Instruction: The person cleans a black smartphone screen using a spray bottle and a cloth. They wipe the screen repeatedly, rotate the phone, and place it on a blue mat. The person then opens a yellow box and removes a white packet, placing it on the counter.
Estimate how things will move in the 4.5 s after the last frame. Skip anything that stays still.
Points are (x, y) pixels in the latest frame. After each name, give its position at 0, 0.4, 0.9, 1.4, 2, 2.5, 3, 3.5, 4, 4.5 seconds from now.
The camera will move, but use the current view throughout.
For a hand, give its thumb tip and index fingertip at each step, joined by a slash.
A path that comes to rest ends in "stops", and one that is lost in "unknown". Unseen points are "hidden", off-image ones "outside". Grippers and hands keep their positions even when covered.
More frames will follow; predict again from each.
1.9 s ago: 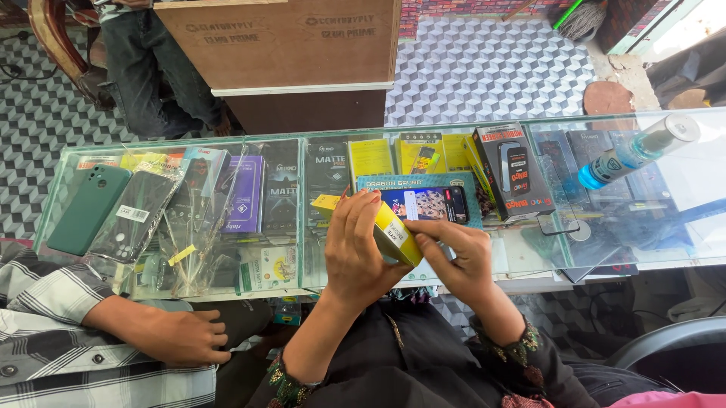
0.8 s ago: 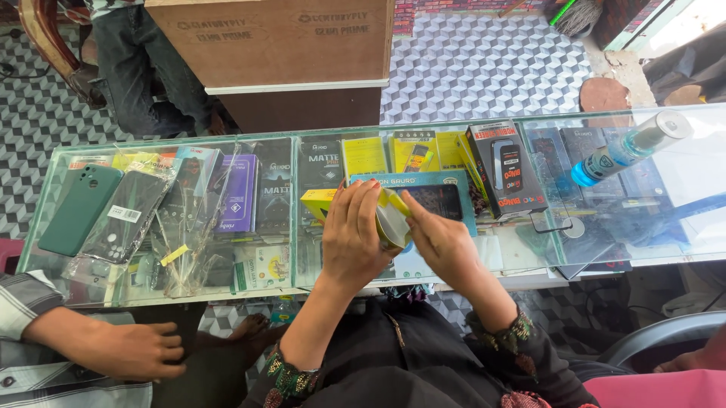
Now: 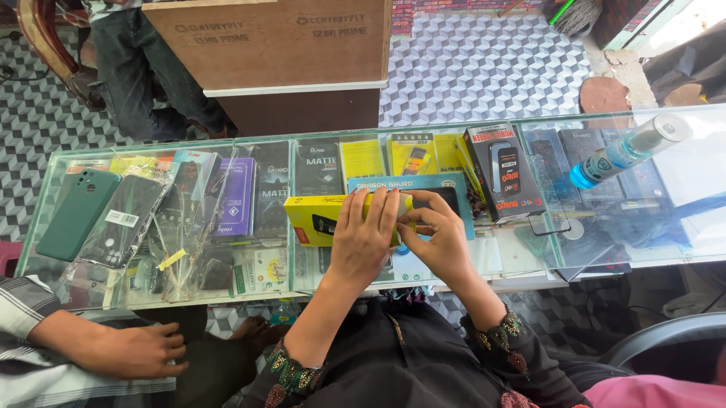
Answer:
yellow screen protector box: (345, 219) (342, 213) (310, 216) (274, 219) stops
white paper sleeve: hidden hidden (405, 218) (409, 199) (365, 218) (388, 225) (390, 227) (384, 251) (381, 257) (379, 259)
left hand: (391, 232)/(394, 191) (386, 216)/(395, 185) (356, 239)/(363, 182) (338, 229)/(315, 167) (367, 200)/(379, 182) (404, 249)/(409, 205) (404, 251)/(413, 207) (406, 265)/(425, 233) (404, 269)/(422, 243) (404, 267)/(420, 241)
right hand: (400, 226)/(398, 219) (397, 229)/(403, 223) (430, 214)/(430, 192) (447, 210)/(446, 201) (373, 287)/(375, 246) (407, 222)/(407, 211) (413, 216)/(410, 209) (420, 225)/(420, 217) (418, 231)/(413, 224) (412, 228)/(412, 223)

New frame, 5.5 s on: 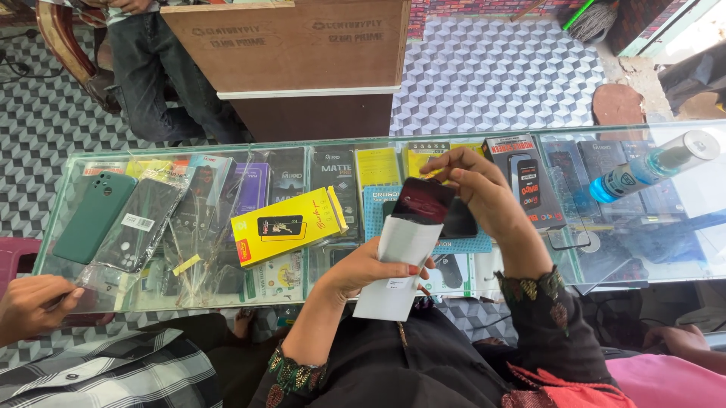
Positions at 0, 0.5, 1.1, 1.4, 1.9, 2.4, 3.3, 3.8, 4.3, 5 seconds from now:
white paper sleeve: (398, 269) (420, 259) (470, 260) (496, 273) (478, 277) stops
dark glass screen protector: (420, 206) (417, 202) (391, 197) (385, 189) (427, 219) stops
left hand: (412, 271)/(429, 246) (390, 212)/(394, 212) (338, 173)/(342, 171) (335, 180)/(333, 178) (393, 230)/(379, 209) (404, 244)/(386, 214) (403, 244)/(384, 215) (400, 242)/(368, 205) (396, 241)/(366, 203) (395, 242)/(364, 201)
right hand: (455, 178)/(439, 169) (432, 218)/(424, 209) (472, 240)/(469, 224) (489, 237)/(481, 222) (454, 249)/(455, 221) (459, 242)/(463, 216) (459, 240)/(462, 215) (480, 233)/(487, 217) (479, 231)/(482, 216) (480, 233)/(481, 215)

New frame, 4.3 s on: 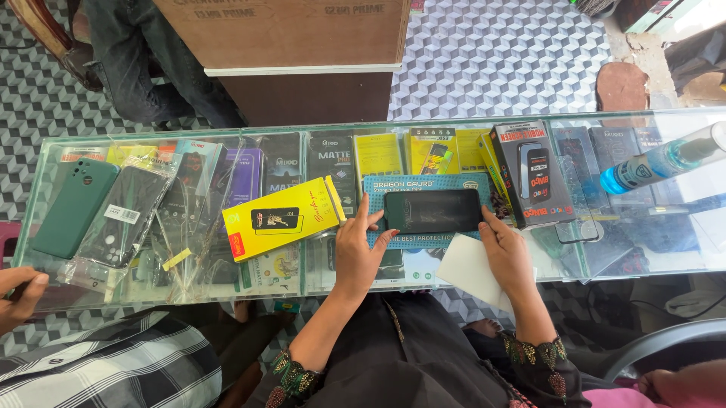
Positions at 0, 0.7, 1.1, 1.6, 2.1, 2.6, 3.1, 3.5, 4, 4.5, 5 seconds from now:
white paper sleeve: (482, 271) (482, 271) (482, 271) (482, 271) (482, 271) (468, 258) (389, 225) (366, 219) (300, 230) stops
black phone case: (124, 216) (124, 216) (124, 216) (124, 216) (124, 216) (124, 216) (124, 216) (124, 216) (124, 216) (124, 216) (167, 153)
clear plastic case wrapper: (124, 214) (124, 214) (124, 214) (124, 214) (124, 214) (124, 214) (124, 214) (124, 214) (124, 214) (124, 214) (171, 145)
left hand: (397, 235)/(365, 195) (396, 235)/(363, 193) (397, 238)/(368, 194) (399, 237)/(370, 192) (398, 238)/(370, 193) (413, 259)/(409, 252) (371, 223)/(359, 204) (315, 242)/(290, 185) (312, 257)/(296, 190) (218, 175)/(171, 147) (204, 155)/(156, 132)
right hand: (482, 224)/(485, 208) (484, 226)/(484, 207) (476, 232)/(485, 206) (477, 232)/(485, 207) (476, 234)/(485, 208) (491, 228)/(495, 215) (407, 244)/(408, 230) (384, 238)/(385, 215) (344, 252)/(342, 228) (421, 224)/(418, 216) (430, 224)/(429, 217)

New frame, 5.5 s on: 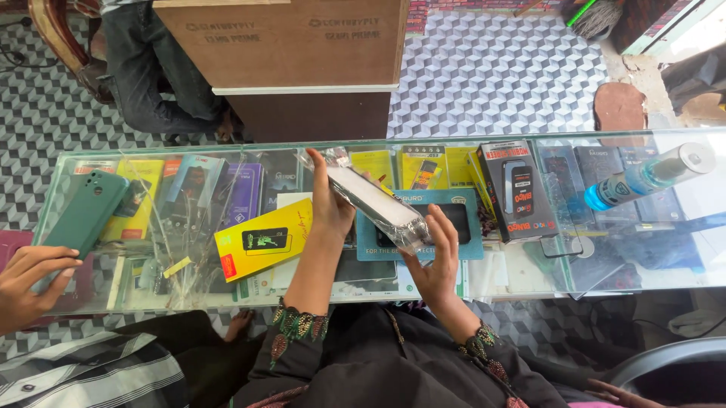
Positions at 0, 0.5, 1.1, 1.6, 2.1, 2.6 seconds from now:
black phone case: (368, 199) (377, 200) (376, 194) (456, 177) (444, 190) (412, 202)
clear plastic case wrapper: (364, 197) (372, 196) (369, 187) (277, 160) (247, 169) (243, 186)
left hand: (305, 151)/(348, 157) (345, 167)/(343, 165) (331, 151)/(347, 160) (219, 162)/(232, 157) (232, 190)/(207, 191) (300, 209)/(289, 194)
right hand: (405, 245)/(428, 220) (435, 230)/(437, 224) (403, 223)/(404, 206) (494, 203)/(494, 189) (483, 211)/(483, 199) (451, 218)/(449, 208)

